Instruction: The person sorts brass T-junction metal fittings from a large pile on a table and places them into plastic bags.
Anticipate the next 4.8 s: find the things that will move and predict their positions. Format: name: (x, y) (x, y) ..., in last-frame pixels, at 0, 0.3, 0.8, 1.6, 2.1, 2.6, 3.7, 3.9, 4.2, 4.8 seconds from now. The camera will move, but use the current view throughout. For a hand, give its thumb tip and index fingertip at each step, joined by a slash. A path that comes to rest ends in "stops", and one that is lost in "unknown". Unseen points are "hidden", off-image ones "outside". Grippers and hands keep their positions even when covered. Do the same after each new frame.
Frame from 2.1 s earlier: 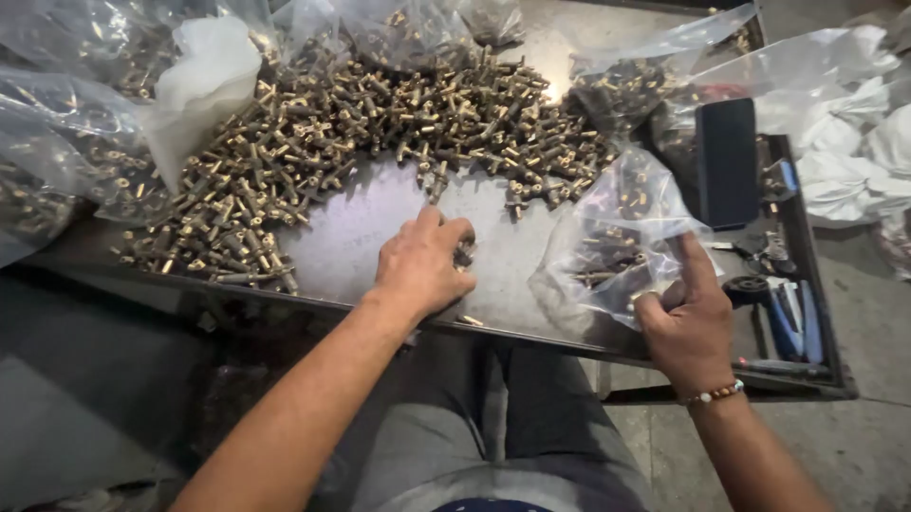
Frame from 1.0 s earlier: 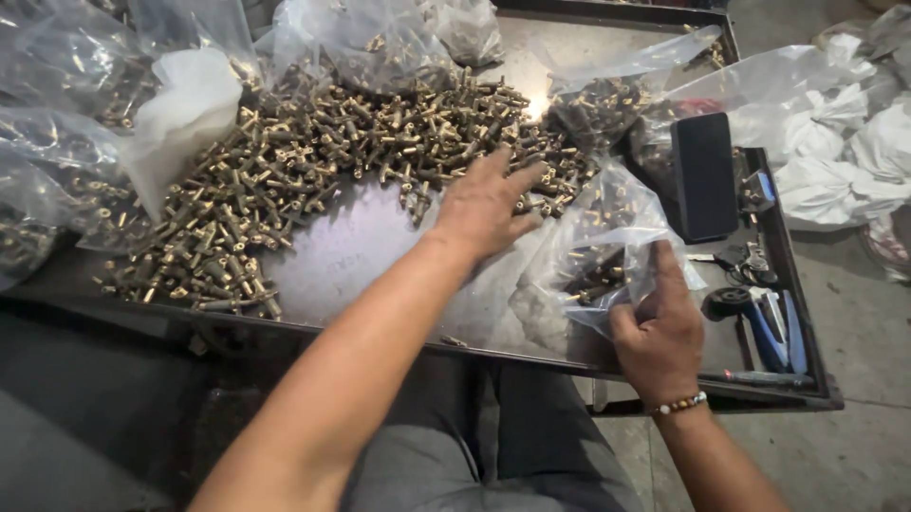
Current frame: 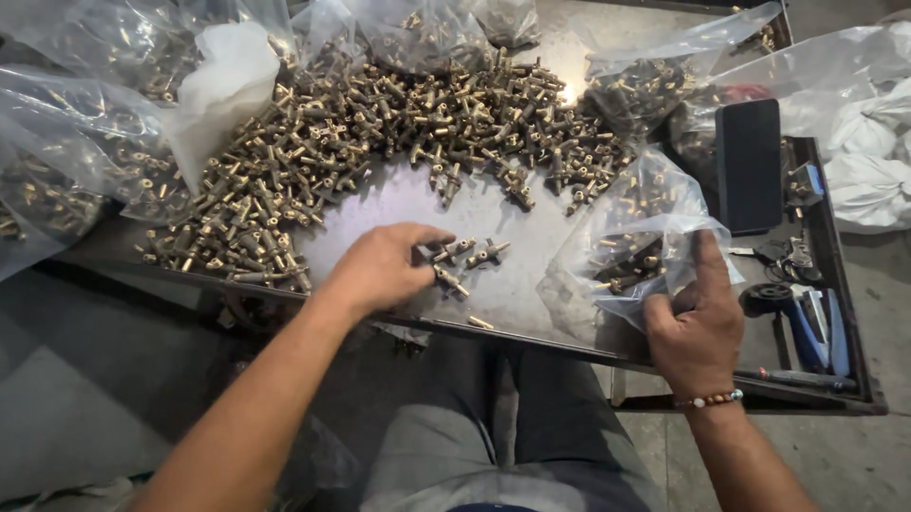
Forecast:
clear plastic bag filled with brass fittings: (633, 245) (638, 243) (640, 244) (650, 228) (700, 214) (656, 215) (641, 228) stops
handful of brass T-fittings: (461, 262) (465, 263) (477, 255) (540, 249) hidden hidden hidden hidden hidden hidden
left hand: (427, 270)/(447, 236) (457, 195)/(439, 150) (490, 284)/(493, 219) (573, 264)/(572, 239) (672, 290)/(678, 246) (530, 217)/(527, 184) (404, 273)/(409, 242) (372, 251)/(364, 229) (447, 250)/(432, 190) (442, 227)/(447, 189)
right hand: (661, 296)/(707, 228) (661, 294)/(707, 228) (663, 294)/(709, 227) (670, 278)/(690, 191) (734, 247)/(749, 169) (688, 250)/(722, 168) (648, 293)/(687, 224) stops

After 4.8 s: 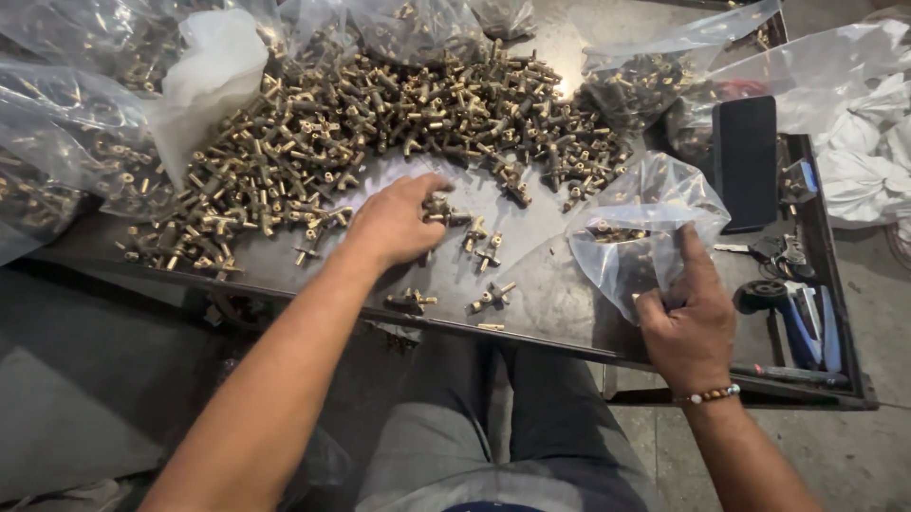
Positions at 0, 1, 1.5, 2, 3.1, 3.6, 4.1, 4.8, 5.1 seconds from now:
clear plastic bag filled with brass fittings: (643, 230) (633, 217) (676, 214) (665, 232) (647, 245) stops
handful of brass T-fittings: (458, 225) (523, 203) hidden hidden hidden hidden hidden hidden hidden
handful of brass T-fittings: hidden hidden hidden hidden hidden (434, 275) (451, 283) (469, 271) (477, 274)
left hand: (438, 227)/(443, 187) (544, 228)/(541, 185) (533, 147)/(548, 91) (434, 276)/(432, 252) (346, 229)/(336, 196) (394, 256)/(404, 208) (398, 299)/(396, 282) (438, 259)/(425, 244) (494, 322)/(475, 213)
right hand: (652, 295)/(691, 225) (667, 265)/(685, 174) (713, 241)/(736, 158) (692, 260)/(738, 182) (672, 303)/(712, 235) stops

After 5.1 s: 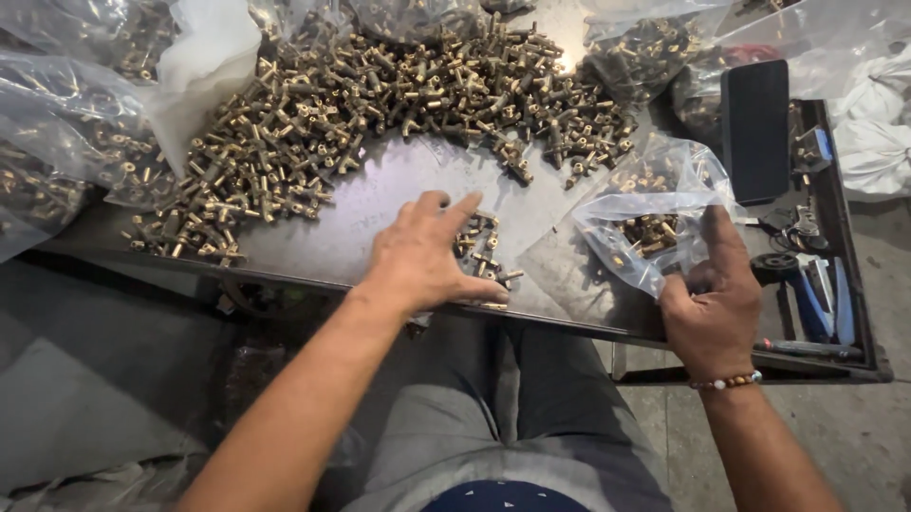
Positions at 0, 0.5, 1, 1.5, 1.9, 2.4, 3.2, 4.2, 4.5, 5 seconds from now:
clear plastic bag filled with brass fittings: (652, 216) (651, 219) (646, 212) (664, 204) (732, 200) (646, 257) outside outside stops
thin clear plastic bag: hidden hidden hidden hidden hidden hidden hidden (228, 13) (241, 25) (248, 36)
handful of brass T-fittings: (480, 252) (486, 252) (552, 237) hidden hidden hidden hidden hidden hidden hidden
left hand: (498, 299)/(476, 190) (483, 282)/(493, 240) (568, 275)/(569, 220) (616, 218)/(611, 168) (691, 144)/(649, 183) (645, 189)/(612, 216) outside (240, 8)/outside (248, 44)/(234, 37) (254, 46)/(231, 33)
right hand: (675, 278)/(719, 205) (678, 275)/(719, 195) (675, 253)/(709, 157) (699, 245)/(735, 153) (841, 218)/outside (703, 285)/(700, 262) unknown

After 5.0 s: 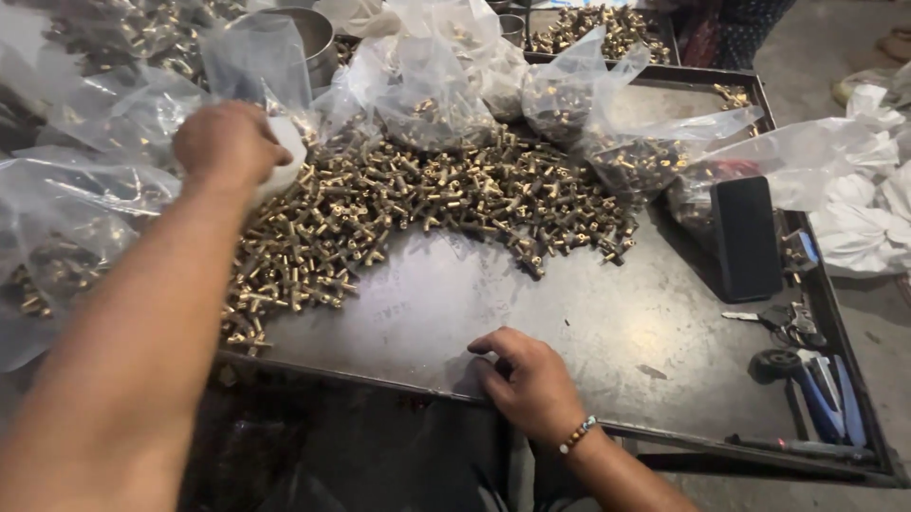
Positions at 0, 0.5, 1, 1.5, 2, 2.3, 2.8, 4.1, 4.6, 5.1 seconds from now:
thin clear plastic bag: (282, 154) (371, 206) (510, 288) (684, 386) (693, 392) (672, 406) (679, 382) (684, 327) stops
handful of brass T-fittings: hidden hidden hidden hidden hidden hidden hidden (530, 258) (493, 320) (494, 324)
right hand: (481, 366)/(476, 349) (483, 366)/(486, 331) (512, 359)/(591, 265) (715, 343)/(717, 343) (694, 373)/(697, 356) (624, 374)/(646, 362) (673, 404)/(644, 376) (679, 372)/(694, 321) stops

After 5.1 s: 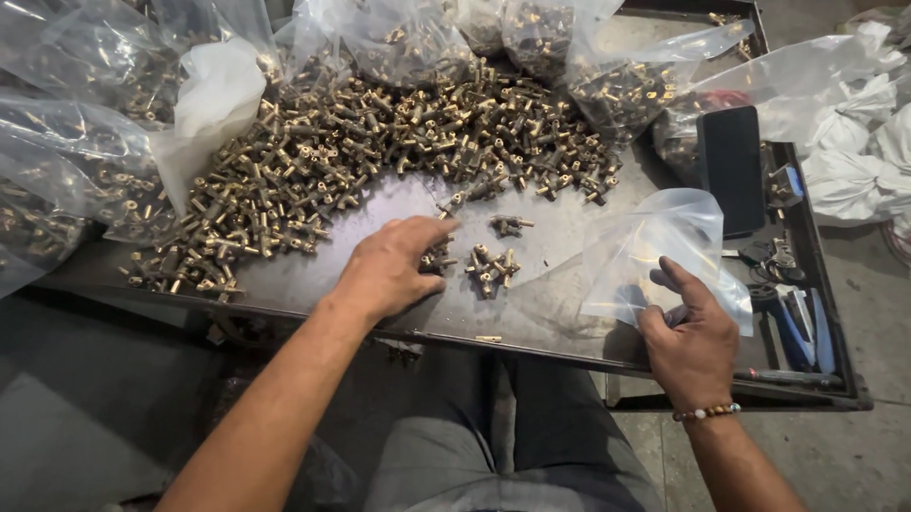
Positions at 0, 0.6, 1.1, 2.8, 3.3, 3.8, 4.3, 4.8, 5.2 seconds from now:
thin clear plastic bag: (660, 260) (656, 259) (612, 257) hidden (535, 242) (775, 186) (603, 254) (633, 242) (657, 232)
handful of brass T-fittings: (467, 265) (485, 263) (486, 257) hidden hidden (495, 269) (564, 244) (598, 251) hidden
left hand: (439, 280)/(444, 225) (522, 293)/(491, 234) (503, 269)/(498, 252) (480, 264)/(474, 240) (515, 262)/(528, 263) (507, 293)/(517, 261) (589, 254)/(585, 215) (578, 303)/(587, 288) (476, 198)/(474, 168)
right hand: (650, 307)/(665, 257) (646, 308)/(661, 258) (637, 299)/(642, 241) unknown

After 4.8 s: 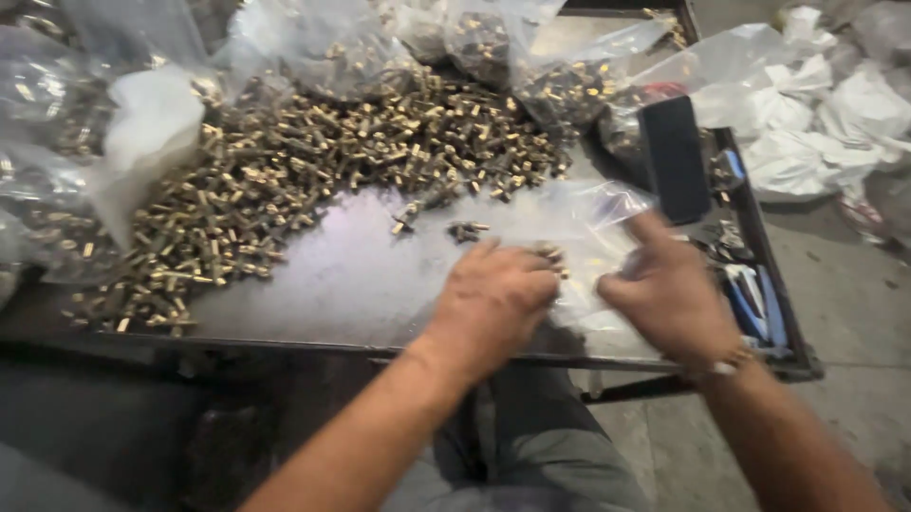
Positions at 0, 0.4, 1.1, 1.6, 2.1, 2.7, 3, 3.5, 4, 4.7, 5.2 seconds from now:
thin clear plastic bag: (584, 249) (605, 237) (600, 244) (599, 251) (600, 246) (599, 247) (601, 248) (597, 249) (591, 237) (581, 231) (623, 212)
handful of brass T-fittings: hidden (426, 203) (456, 230) (440, 267) (437, 269) (446, 277) (436, 278) (440, 289) (419, 286) (578, 254) (627, 200)
left hand: (536, 316)/(543, 301) (424, 218)/(419, 188) (464, 274)/(462, 243) (409, 280)/(402, 259) (410, 258)/(408, 227) (442, 256)/(451, 235) (417, 267)/(423, 240) (445, 323)/(448, 266) (433, 302)/(422, 277) (609, 221)/(606, 237) (631, 208)/(630, 183)
right hand: (601, 285)/(603, 207) (630, 271)/(645, 184) (576, 303)/(592, 245) (593, 311)/(588, 250) (588, 306)/(591, 249) (589, 309)/(589, 252) (589, 308)/(587, 251) (589, 310)/(590, 252) (600, 295)/(593, 207) (601, 295)/(596, 194) (630, 289)/(648, 175)

